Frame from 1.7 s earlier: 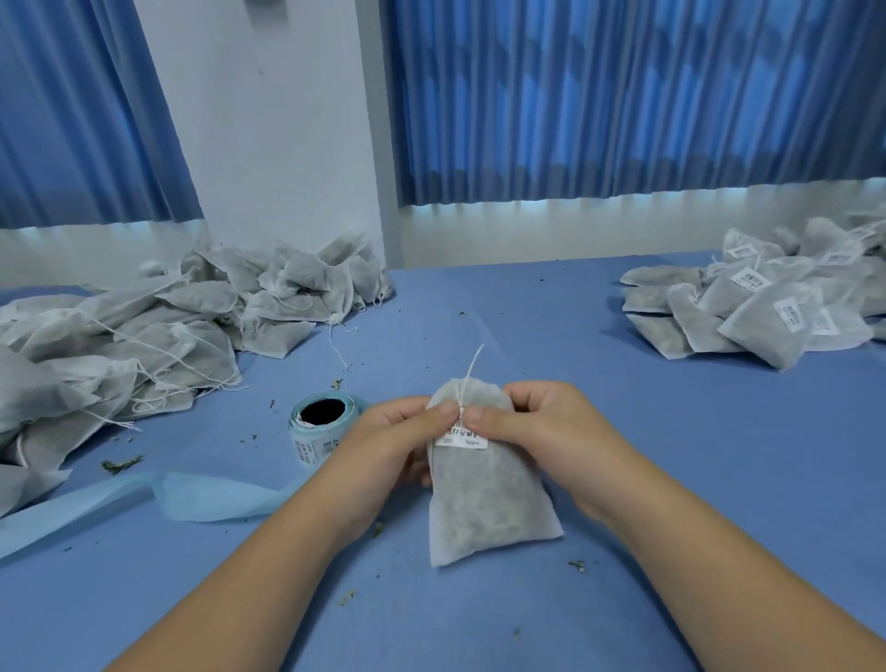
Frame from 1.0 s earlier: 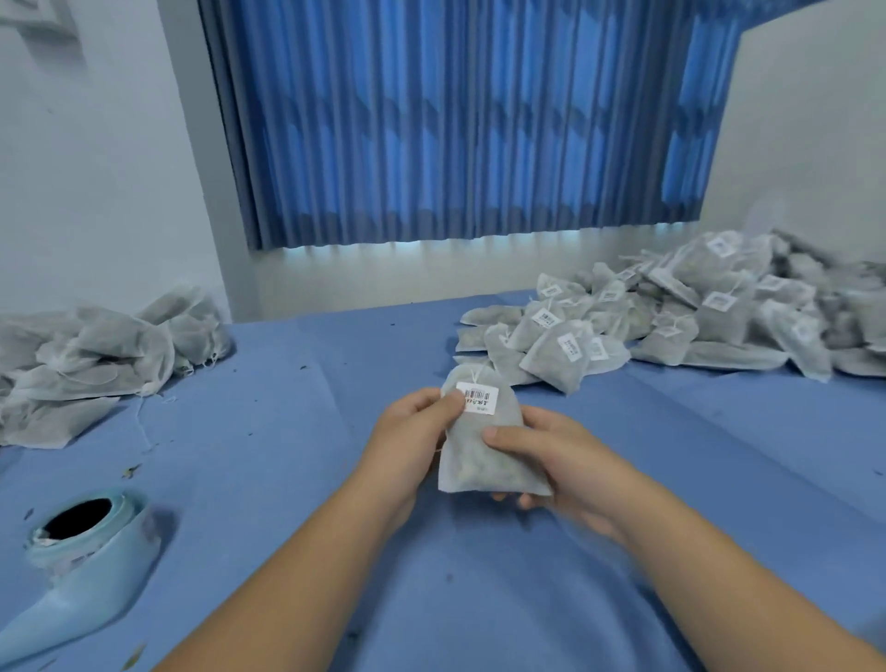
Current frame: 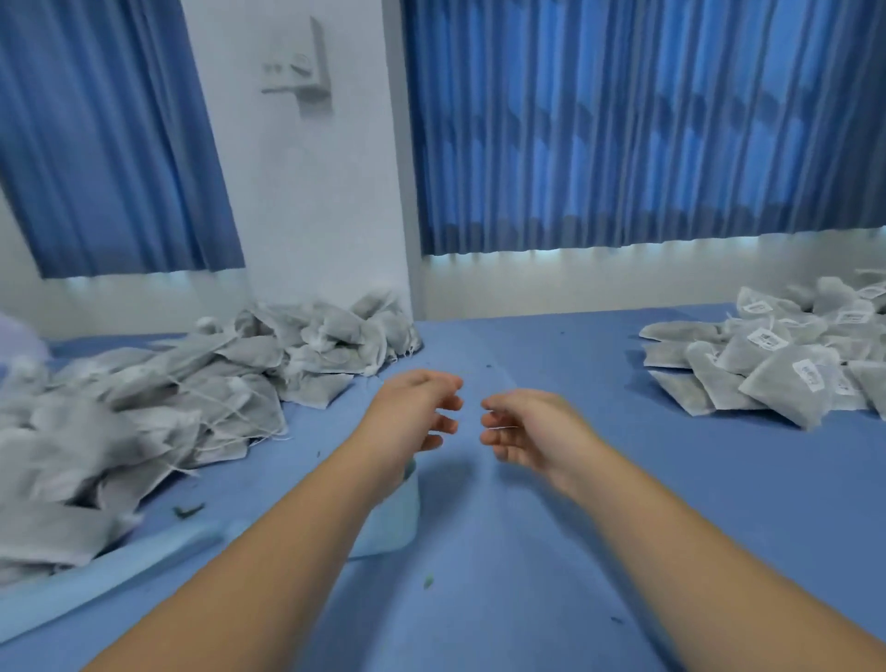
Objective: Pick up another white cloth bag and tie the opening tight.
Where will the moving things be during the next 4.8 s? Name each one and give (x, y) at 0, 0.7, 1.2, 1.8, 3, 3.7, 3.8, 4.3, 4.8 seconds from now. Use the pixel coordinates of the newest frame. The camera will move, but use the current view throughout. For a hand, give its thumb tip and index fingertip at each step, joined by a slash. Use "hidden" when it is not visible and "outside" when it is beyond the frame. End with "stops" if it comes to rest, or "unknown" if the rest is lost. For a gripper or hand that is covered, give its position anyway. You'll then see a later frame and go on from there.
white cloth drawstring bag: hidden (245, 405) (246, 406) (345, 391) (539, 501) (522, 527) (520, 529) (525, 501) (507, 522)
left hand: (456, 381)/(464, 385) (233, 429)/(240, 402) (232, 439)/(231, 431) (330, 365)/(345, 353) (539, 437)/(570, 396) (562, 418)/(579, 430) (549, 413)/(570, 425) (576, 411)/(597, 430) (561, 415)/(582, 443)
right hand: (486, 404)/(483, 409) (416, 440)/(408, 430) (415, 444)/(404, 434) (423, 423)/(415, 412) (565, 430)/(584, 459) (598, 399)/(592, 411) (590, 403)/(586, 416) (597, 388)/(594, 406) (577, 421)/(584, 445)

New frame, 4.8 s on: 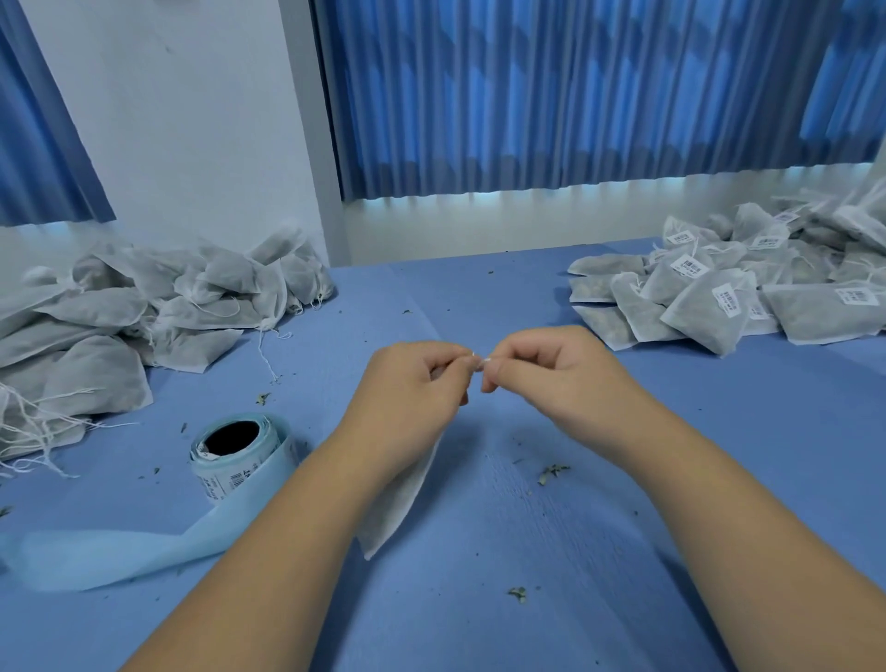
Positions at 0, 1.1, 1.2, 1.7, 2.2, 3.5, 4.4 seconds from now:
white cloth drawstring bag: (400, 492) (401, 478) (402, 481) (402, 487) (396, 482) (403, 477) (405, 474)
left hand: (468, 359)/(489, 390) (472, 378)/(470, 401) (476, 383)/(471, 407) (479, 392)/(479, 415) (487, 388)/(473, 404) (482, 377)/(476, 402) (469, 375)/(472, 396)
right hand: (485, 365)/(490, 393) (480, 377)/(480, 390) (481, 384)/(481, 395) (484, 397)/(489, 403) (485, 388)/(492, 387) (479, 374)/(483, 394) (481, 378)/(474, 391)

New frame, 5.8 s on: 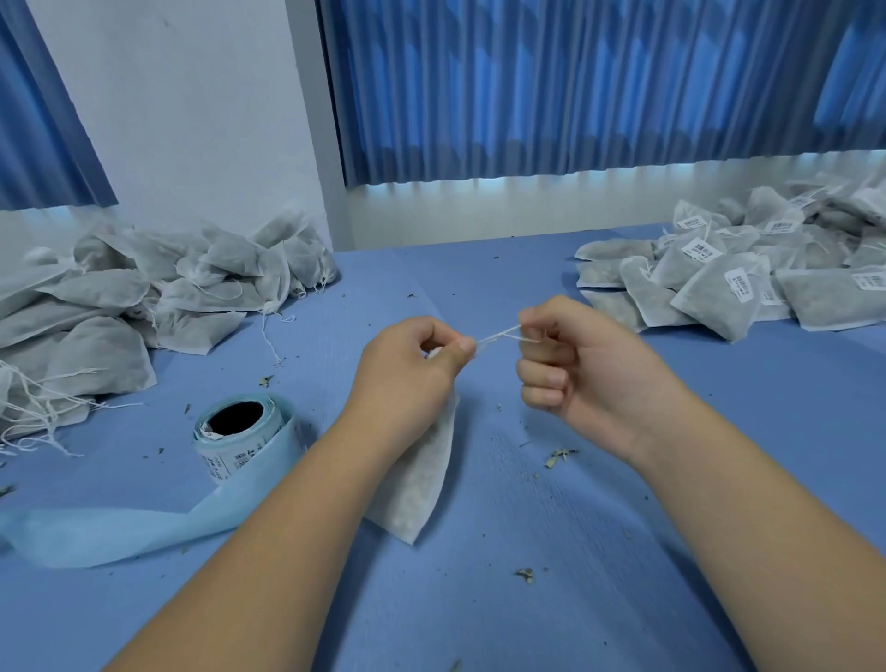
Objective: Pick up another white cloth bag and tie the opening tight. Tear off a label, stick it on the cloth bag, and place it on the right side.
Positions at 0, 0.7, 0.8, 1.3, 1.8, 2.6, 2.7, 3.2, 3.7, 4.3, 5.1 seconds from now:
white cloth drawstring bag: (418, 468) (484, 443) (475, 421) (452, 402) (260, 485) (107, 554) (114, 553) (220, 517) (228, 519) (209, 545) (214, 532)
label roll with blue backing strip: (239, 439) (239, 439) (239, 439) (239, 439) (232, 443) (220, 447) (220, 448) (260, 428) (251, 423) (255, 431) (263, 437)
white barcode label: hidden hidden hidden hidden hidden (234, 469) (234, 469) hidden hidden hidden (282, 463)
left hand: (467, 335)/(465, 353) (501, 376)/(482, 402) (480, 352)/(461, 387) (469, 361)/(485, 367) (256, 447)/(252, 453) (61, 472)/(29, 497) (66, 470)/(36, 499) (166, 447)/(165, 454) (176, 472)/(188, 467) (174, 489)/(191, 475) (154, 470)/(162, 484)
right hand: (516, 321)/(547, 337) (572, 278)/(592, 291) (526, 306)/(542, 320) (477, 385)/(447, 382) (394, 431)/(355, 415) (239, 451)/(226, 413) (238, 452)/(216, 425) (251, 444)/(258, 437) (258, 455)/(229, 445) (272, 460)/(234, 459) (310, 454)/(278, 436)

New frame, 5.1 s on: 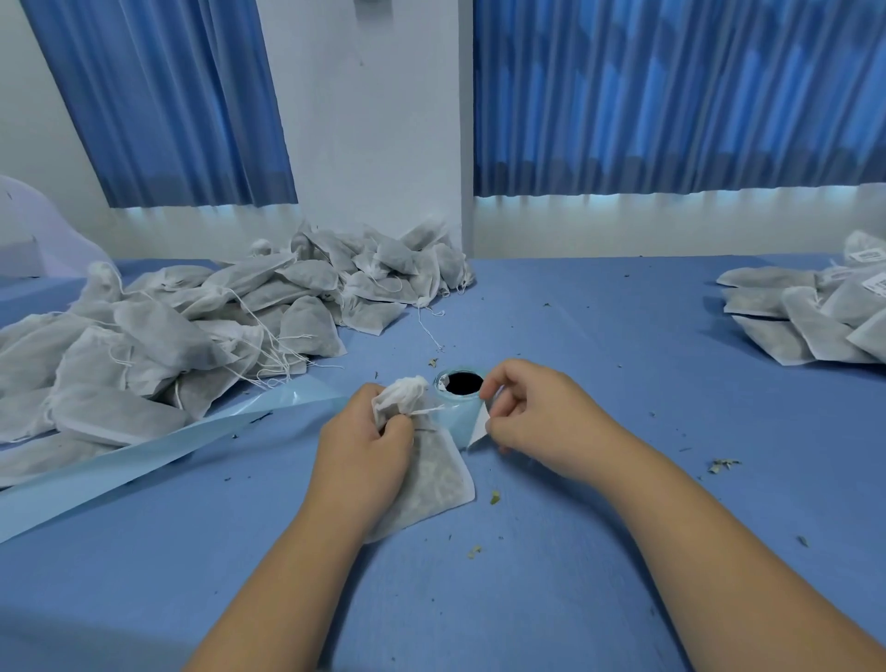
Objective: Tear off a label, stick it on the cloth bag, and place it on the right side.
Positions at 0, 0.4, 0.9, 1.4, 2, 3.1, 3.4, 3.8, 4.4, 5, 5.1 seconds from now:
white cloth drawstring bag: (426, 468) (425, 468) (555, 426) (679, 360) (696, 360) (683, 342) (703, 353) (720, 342) (694, 331) outside outside
white barcode label: (479, 425) (511, 438) (562, 362) (644, 304) (628, 337) (614, 358) (624, 366) (621, 361) (600, 338) outside outside
left hand: (386, 413)/(396, 424) (384, 413)/(391, 425) (481, 408)/(490, 397) (608, 369)/(610, 344) (609, 397)/(620, 362) (597, 340)/(602, 349) (619, 342)/(624, 373) (606, 339)/(625, 368) (566, 327)/(594, 351) (754, 354)/(773, 354) (810, 339)/(828, 340)
right hand: (499, 423)/(480, 403) (531, 431)/(520, 414) (577, 380)/(557, 358) (641, 330)/(634, 306) (643, 347)/(623, 342) (611, 362)/(606, 356) (614, 360)/(604, 381) (604, 375)/(591, 372) (612, 388)/(607, 381) (877, 335)/outside outside

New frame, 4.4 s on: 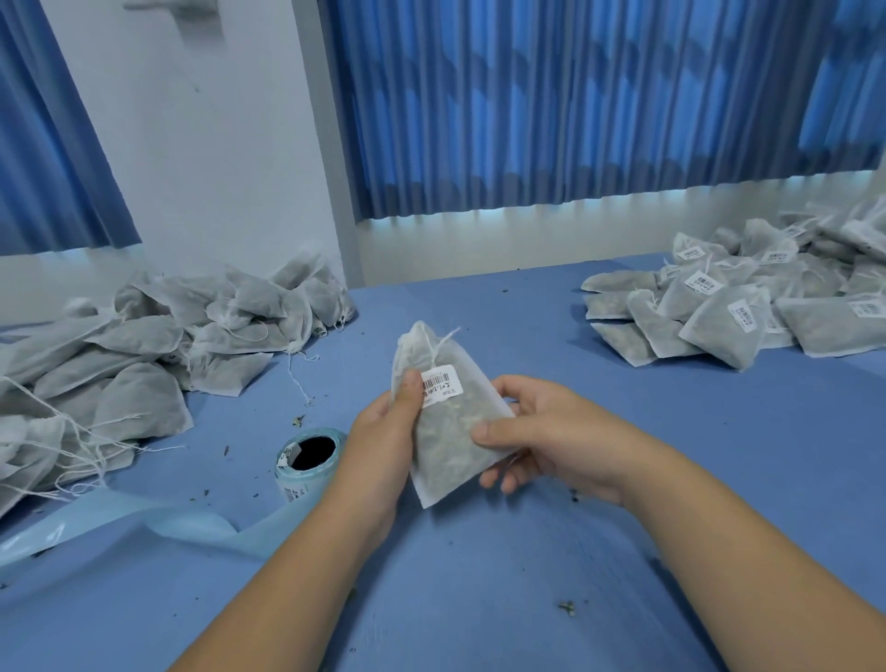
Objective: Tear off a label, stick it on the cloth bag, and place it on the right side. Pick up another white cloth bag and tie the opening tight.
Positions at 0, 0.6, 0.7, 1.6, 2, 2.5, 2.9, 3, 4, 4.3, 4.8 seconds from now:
white cloth drawstring bag: (451, 418) (744, 297) (803, 240) (721, 339) stops
white cloth drawstring bag: (143, 403) (143, 403) (143, 403) (143, 403) (143, 403) (178, 399) (191, 405) (203, 384) (413, 405) (432, 446) (446, 437)
white barcode label: (439, 385) (686, 289) (762, 230) hidden hidden hidden hidden hidden (786, 310) stops
left hand: (417, 370)/(453, 389) (595, 371)/(612, 369) (637, 352)/(652, 351) (317, 378)/(332, 384) (170, 414)/(177, 417) (168, 397)/(143, 389) (171, 403)/(163, 401) (182, 389)/(179, 388) (386, 328)/(420, 351) (421, 342)/(469, 413) (453, 385)/(435, 425)
right hand: (467, 432)/(466, 421) (690, 339)/(699, 337) (762, 312)/(764, 302) (367, 395)/(360, 398) (370, 410)/(361, 416) (355, 423)/(346, 430) (358, 422)/(348, 427) (357, 421)/(349, 425) (438, 365)/(426, 357) (449, 336)/(432, 328) (481, 390)/(480, 414)

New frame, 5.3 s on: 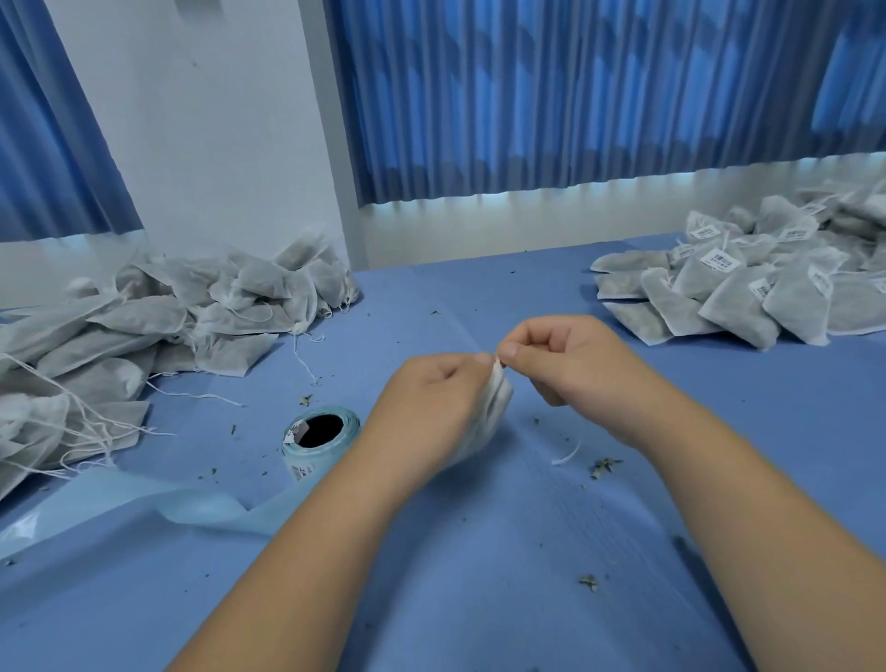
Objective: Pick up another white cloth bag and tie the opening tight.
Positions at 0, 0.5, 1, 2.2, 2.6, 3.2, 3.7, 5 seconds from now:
white cloth drawstring bag: (485, 413) (454, 502) (421, 513) (420, 501) (424, 501) (427, 510) (430, 514) (409, 523)
left hand: (499, 364)/(456, 390) (469, 383)/(496, 380) (486, 382)/(505, 409) (469, 382)/(468, 398) (469, 380)/(467, 396) (475, 394)/(474, 419) (477, 400)/(478, 425) (487, 404)/(478, 424)
right hand: (498, 351)/(502, 371) (496, 366)/(504, 384) (493, 360)/(496, 372) (497, 387)/(485, 371) (473, 373)/(478, 391) (486, 394)/(486, 405) (490, 398)/(486, 407) (490, 393)/(474, 387)

